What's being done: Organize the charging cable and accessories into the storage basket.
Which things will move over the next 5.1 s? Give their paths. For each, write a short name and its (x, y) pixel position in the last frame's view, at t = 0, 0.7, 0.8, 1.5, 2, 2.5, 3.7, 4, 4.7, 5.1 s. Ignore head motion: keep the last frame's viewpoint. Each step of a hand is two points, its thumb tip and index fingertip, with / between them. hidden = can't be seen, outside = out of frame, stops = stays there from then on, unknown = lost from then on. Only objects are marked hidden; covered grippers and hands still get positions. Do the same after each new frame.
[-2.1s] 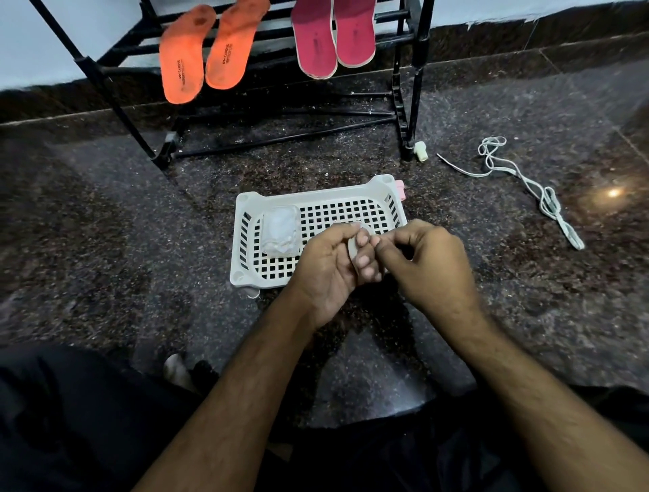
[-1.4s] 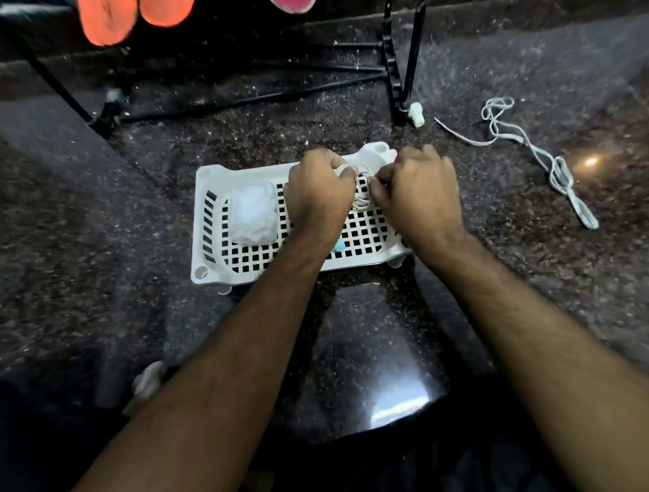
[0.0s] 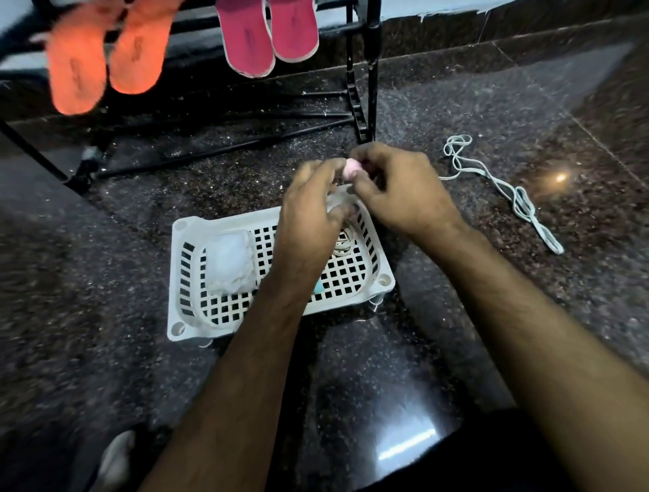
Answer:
small pink plastic cap: (352, 169) (294, 228) (290, 224) hidden hidden hidden (275, 229) stops
small cream plastic cap: (382, 155) (382, 155) (382, 155) (382, 155) (380, 161) (403, 238) (300, 272) (289, 278) (288, 284) (288, 284)
small teal plastic cap: (318, 287) (318, 287) (318, 287) (318, 287) (318, 287) (318, 287) (276, 248) stops
left hand: (345, 206)/(344, 162) (308, 230)/(292, 227) (305, 226)/(289, 221) (314, 180)/(302, 164) (309, 191)/(304, 181) (313, 238)/(310, 226) (266, 250)/(267, 232) (265, 248)/(266, 229) (419, 280)/(414, 266) (446, 240)/(447, 206)
right hand: (355, 171)/(352, 158) (371, 194)/(374, 199) (372, 196)/(375, 201) (377, 187)/(384, 162) (367, 169)/(373, 147) (391, 244)/(408, 232) (295, 278)/(293, 263) (287, 289)/(282, 272) (428, 251)/(442, 237) (463, 236)/(474, 231)

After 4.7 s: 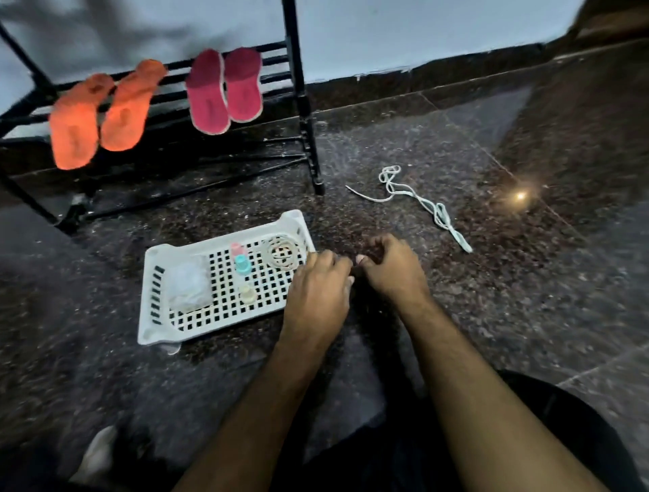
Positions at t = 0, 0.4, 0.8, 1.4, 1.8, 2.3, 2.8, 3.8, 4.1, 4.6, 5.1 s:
long white cable: (422, 202) (422, 202) (421, 202) (428, 237) (341, 328) (237, 335) (253, 295) (252, 338) (293, 329) (247, 318) (256, 314)
left hand: (348, 279)/(345, 268) (379, 249)/(378, 222) (382, 212)/(373, 210) (334, 225)/(323, 227) (172, 271)/(217, 301) (222, 263)/(249, 262) (246, 246)/(219, 285) (226, 240)/(227, 281) (247, 252)/(250, 313) (226, 249)/(260, 333) (246, 251)/(251, 339)
right hand: (358, 257)/(370, 245) (392, 244)/(402, 240) (397, 234)/(402, 221) (342, 241)/(360, 264) (247, 317)/(270, 329) (208, 352)/(217, 372) (261, 284)/(294, 307) (239, 304)/(249, 294) (284, 250)/(289, 266) (260, 269)/(273, 300) (261, 262)/(290, 292)

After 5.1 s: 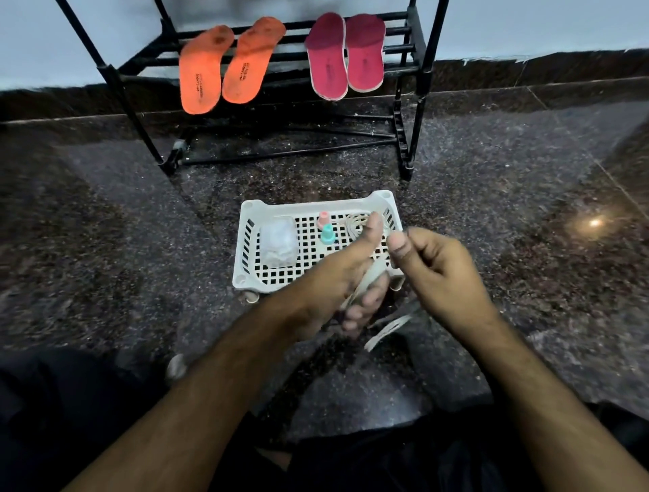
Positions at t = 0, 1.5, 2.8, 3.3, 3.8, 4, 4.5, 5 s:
long white cable: (367, 283) (338, 238) (370, 250) (400, 227) (366, 254) (367, 253) (367, 253) (371, 255)
left hand: (376, 220)/(368, 305) (359, 219)/(350, 264) (348, 218)/(399, 231) (341, 207)/(373, 231) (348, 234)/(349, 226) (337, 232)/(337, 221) (287, 260)/(278, 241) (263, 268)/(247, 266)
right hand: (390, 233)/(398, 269) (383, 245)/(380, 267) (371, 264)/(387, 275) (410, 224)/(413, 233) (378, 244)/(393, 248) (380, 241)/(399, 234) (397, 260)/(412, 237) (397, 289)/(393, 264)

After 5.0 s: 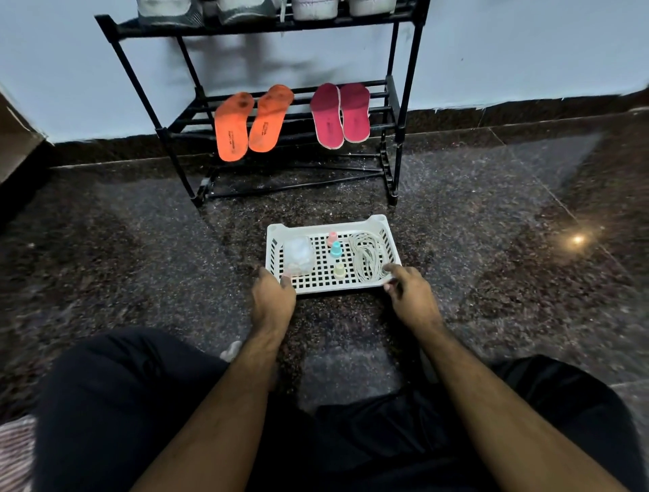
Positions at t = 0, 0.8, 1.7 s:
white plastic basket: (333, 256) (456, 223) (454, 155)
coiled white cable: (364, 243) (481, 212) (471, 150)
long white cable: (367, 263) (490, 231) (478, 159)
small pink plastic cap: (333, 238) (450, 210) (450, 148)
small cream plastic cap: (340, 270) (464, 238) (460, 164)
small teal plastic cap: (336, 250) (457, 216) (456, 152)
left hand: (284, 275)/(270, 275) (402, 258)/(398, 233) (413, 184)/(408, 156)
right hand: (388, 289)/(384, 269) (440, 283)/(462, 253) (455, 194)/(457, 172)

